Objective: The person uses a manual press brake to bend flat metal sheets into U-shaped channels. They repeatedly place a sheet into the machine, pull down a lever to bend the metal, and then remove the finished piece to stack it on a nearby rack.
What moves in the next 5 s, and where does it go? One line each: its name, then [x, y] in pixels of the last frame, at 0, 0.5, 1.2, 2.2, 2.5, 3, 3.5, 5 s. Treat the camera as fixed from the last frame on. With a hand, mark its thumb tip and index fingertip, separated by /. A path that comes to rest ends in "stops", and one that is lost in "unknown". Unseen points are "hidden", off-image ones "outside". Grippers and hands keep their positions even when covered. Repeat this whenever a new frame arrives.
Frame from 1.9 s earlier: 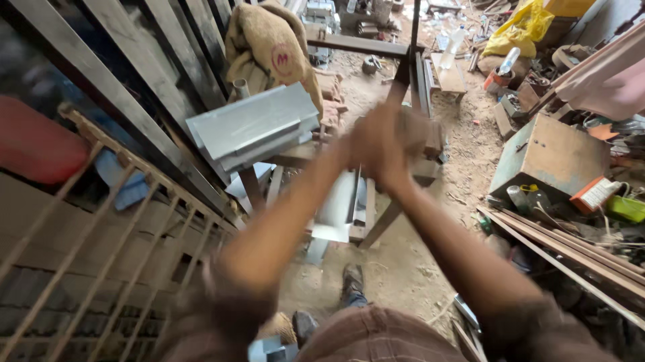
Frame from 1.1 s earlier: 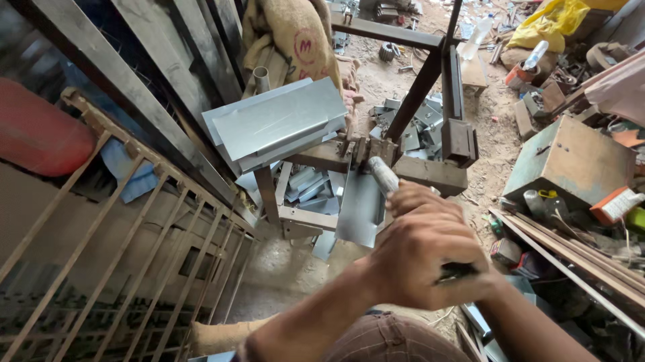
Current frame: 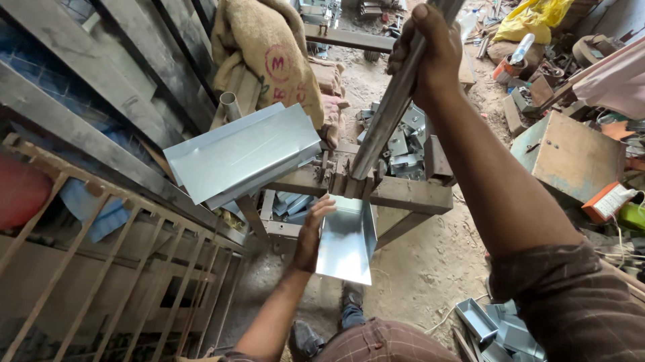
steel pipe lever of press brake: [401, 85] [391, 84] [386, 93] [385, 71] [384, 68] [383, 69] [390, 64] [398, 65]
galvanized sheet metal tray: [346, 239] [341, 250] [305, 241] [323, 258] [334, 251] [344, 253] [344, 237] [342, 229]
left hand: [344, 231]/[334, 208] [329, 250]/[325, 229] [266, 243]/[302, 222] [309, 251]/[312, 235] [317, 241]/[318, 227] [326, 244]/[325, 226] [331, 223]/[324, 210] [328, 212]/[323, 206]
right hand: [422, 9]/[408, 32] outside/[408, 17] [422, 4]/[404, 23] [373, 37]/[384, 41] [371, 45]/[384, 46] [371, 49]/[381, 50] [374, 47]/[383, 47] [377, 56]/[389, 51]

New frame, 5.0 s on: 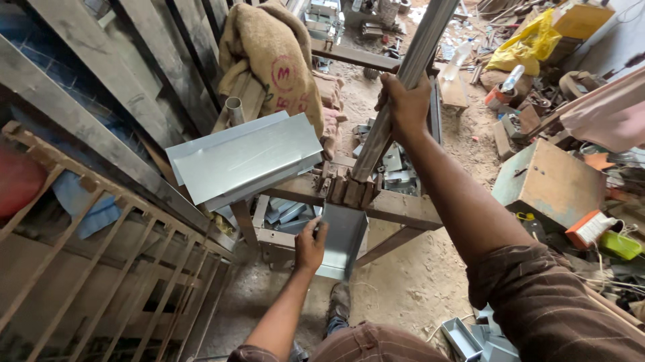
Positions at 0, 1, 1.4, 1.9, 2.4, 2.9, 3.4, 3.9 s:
steel pipe lever of press brake: [403, 85] [408, 83] [408, 83] [412, 90] [408, 85] [414, 92] [407, 98] [398, 240]
left hand: [326, 223]/[322, 217] [325, 223]/[320, 219] [325, 223]/[320, 218] [327, 223]/[321, 217] [326, 223]/[323, 218] [326, 223]/[321, 218] [337, 160]/[324, 150] [439, 277]/[433, 274]
right hand: [384, 76]/[396, 72] [386, 78]/[397, 77] [388, 78]/[397, 76] [389, 86]/[402, 84] [382, 84]/[392, 82] [383, 99]/[393, 98] [375, 116]/[384, 112] [366, 224]/[369, 208]

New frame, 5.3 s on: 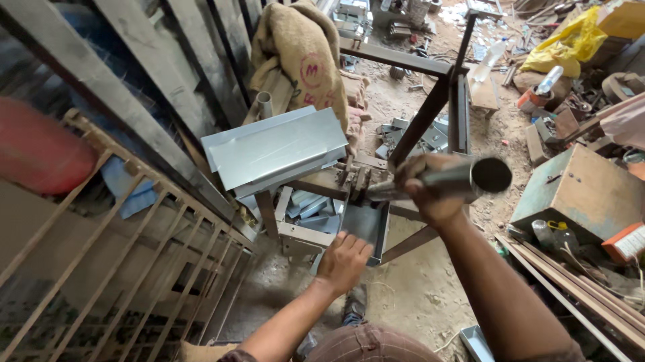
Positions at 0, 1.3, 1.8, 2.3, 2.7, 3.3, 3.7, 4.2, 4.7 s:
steel pipe lever of press brake: [435, 183] [413, 184] [427, 130] [411, 82] [409, 81] [416, 158] [368, 268] stops
galvanized sheet metal tray: [363, 229] [354, 224] [361, 219] [358, 215] [360, 245] [271, 256] [278, 275] [366, 268] [370, 273]
left hand: [359, 258]/[367, 246] [363, 253]/[360, 249] [379, 257]/[366, 252] [381, 233]/[366, 233] [368, 248]/[358, 252] [183, 237]/[206, 253] [166, 237]/[201, 255] [284, 241]/[290, 244] [288, 269]/[284, 271]
right hand: [405, 180]/[407, 183] [381, 177]/[390, 178] [405, 131]/[406, 125] [415, 27]/[410, 50] [414, 21]/[408, 41] [409, 145]/[399, 147] [358, 297]/[344, 264] [519, 290]/[436, 284] [528, 300]/[442, 286]

